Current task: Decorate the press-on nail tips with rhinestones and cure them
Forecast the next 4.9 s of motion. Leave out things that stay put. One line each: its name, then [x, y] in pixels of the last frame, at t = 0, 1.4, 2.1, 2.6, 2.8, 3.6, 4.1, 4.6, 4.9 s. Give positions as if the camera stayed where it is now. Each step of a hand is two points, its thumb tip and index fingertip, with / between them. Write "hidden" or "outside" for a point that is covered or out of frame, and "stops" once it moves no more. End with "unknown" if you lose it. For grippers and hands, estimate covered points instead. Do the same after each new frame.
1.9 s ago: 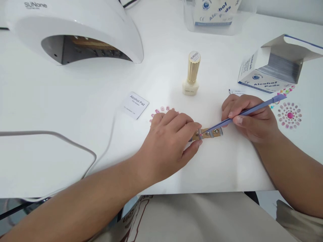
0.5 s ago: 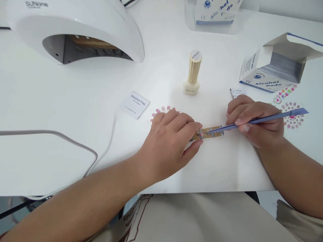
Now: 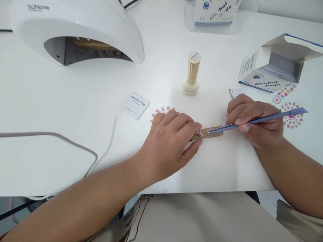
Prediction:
purple tweezers: [255, 121] [253, 122] [253, 120] [253, 119] [254, 118] [286, 143] [295, 117] [150, 143] [157, 141]
left hand: [196, 136]/[198, 132] [196, 136]/[198, 132] [196, 137]/[198, 132] [196, 137]/[198, 132] [196, 137]/[198, 132] [194, 147]/[204, 131] [235, 171]/[229, 174] [197, 140]/[199, 147] [198, 138]/[198, 144]
right hand: [237, 128]/[236, 128] [236, 128]/[235, 128] [237, 125]/[236, 127] [236, 125]/[237, 126] [239, 123]/[239, 124] [246, 136]/[250, 124] unknown

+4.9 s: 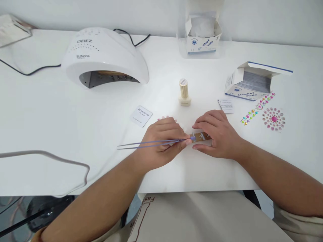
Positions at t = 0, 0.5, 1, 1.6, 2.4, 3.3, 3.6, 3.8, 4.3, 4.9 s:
purple tweezers: [157, 143] [155, 142] [154, 145] [156, 145] [176, 147] [121, 120] [168, 108] [210, 145] [269, 147] [251, 134]
clear sheet of pale pink rhinestones: [166, 126] [166, 126] [166, 126] [166, 126] [166, 126] [166, 126] [166, 126] [166, 126] [167, 129] [142, 145]
left hand: [190, 139]/[189, 144] [188, 137]/[189, 143] [187, 138]/[188, 142] [191, 138]/[190, 141] [196, 138]/[194, 142] [180, 123]/[184, 128] [188, 137]/[177, 153] [203, 167]/[180, 177] [164, 145]/[169, 133] [140, 165]/[139, 151]
right hand: [192, 149]/[194, 131] [191, 144]/[192, 135] [191, 143]/[192, 136] [190, 143]/[193, 135] [191, 142]/[195, 138] [189, 156]/[190, 132] [206, 147]/[203, 142] [207, 146]/[197, 158] [244, 137]/[235, 128] [234, 131]/[224, 126]

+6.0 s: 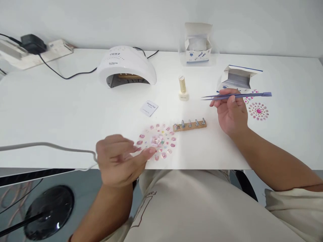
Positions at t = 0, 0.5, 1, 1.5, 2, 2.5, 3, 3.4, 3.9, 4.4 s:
purple tweezers: [237, 96] [246, 100] [240, 98] [236, 106] [235, 111] [234, 113] [231, 117] [231, 121] [230, 117] [230, 116]
clear sheet of pale pink rhinestones: [158, 141] [195, 107] [199, 112] [196, 117] [193, 122] stops
left hand: [148, 147]/[148, 152] [179, 110]/[191, 115] [183, 127]/[191, 118] [192, 119]/[192, 101] [194, 126]/[197, 120] [191, 125]/[195, 118] [192, 127]/[196, 120] stops
right hand: [234, 96]/[222, 93] [252, 99]/[238, 100] [241, 104]/[225, 102] [233, 116]/[215, 112] [231, 123]/[211, 116] [236, 123]/[217, 113] [234, 127]/[215, 116] [232, 133]/[215, 119] [231, 128]/[212, 117] [232, 127]/[213, 117]

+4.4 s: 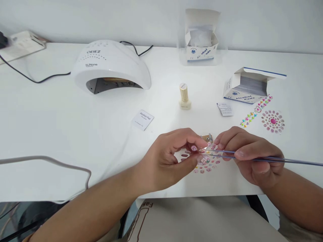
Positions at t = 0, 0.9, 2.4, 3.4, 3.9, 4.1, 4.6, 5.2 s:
purple tweezers: [262, 159] [263, 156] [265, 160] [264, 153] [263, 152] [264, 153] [266, 148] [255, 126]
clear sheet of pale pink rhinestones: [203, 157] [203, 156] [203, 156] [203, 156] [203, 156] [203, 156] [202, 152] [163, 122]
left hand: [199, 156]/[208, 152] [198, 155]/[208, 146] [200, 156]/[211, 148] [199, 156]/[211, 146] [200, 155]/[208, 143] [200, 154]/[207, 143] [197, 152]/[202, 138] [162, 120]/[160, 114]
right hand: [264, 172]/[236, 158] [266, 170]/[234, 160] [258, 173]/[231, 164] [255, 164]/[234, 153] [253, 160]/[242, 155] [253, 161]/[241, 156] [257, 154]/[252, 153] [243, 129]/[246, 126]

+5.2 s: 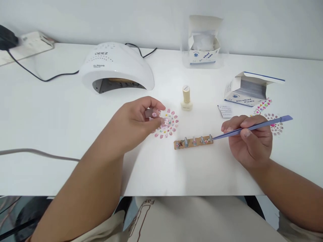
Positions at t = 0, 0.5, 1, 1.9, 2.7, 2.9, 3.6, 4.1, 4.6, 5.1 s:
purple tweezers: [253, 128] [248, 129] [254, 139] [240, 130] [239, 131] [239, 131] [238, 131] [238, 130] stops
left hand: [164, 120]/[162, 114] [169, 118]/[169, 107] [155, 103]/[159, 96] [202, 146]/[198, 138] [201, 142]/[198, 142] stops
right hand: [242, 130]/[245, 128] [237, 131]/[244, 129] [243, 138]/[249, 136] [232, 131]/[237, 129] [229, 133]/[234, 131] [229, 133]/[234, 131] [229, 133]/[233, 131] [228, 131]/[232, 130] stops

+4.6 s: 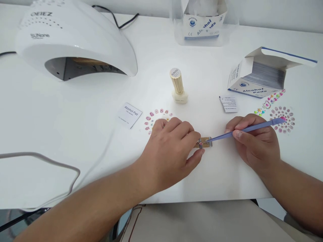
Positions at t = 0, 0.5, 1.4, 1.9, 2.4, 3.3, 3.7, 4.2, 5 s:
left hand: [198, 146]/[196, 144] [197, 146]/[195, 143] [196, 146]/[194, 143] [193, 141]/[191, 148] [193, 141]/[193, 150] [195, 141]/[194, 152] [196, 142]/[194, 147] [195, 147]/[195, 139] [199, 144]/[199, 144]

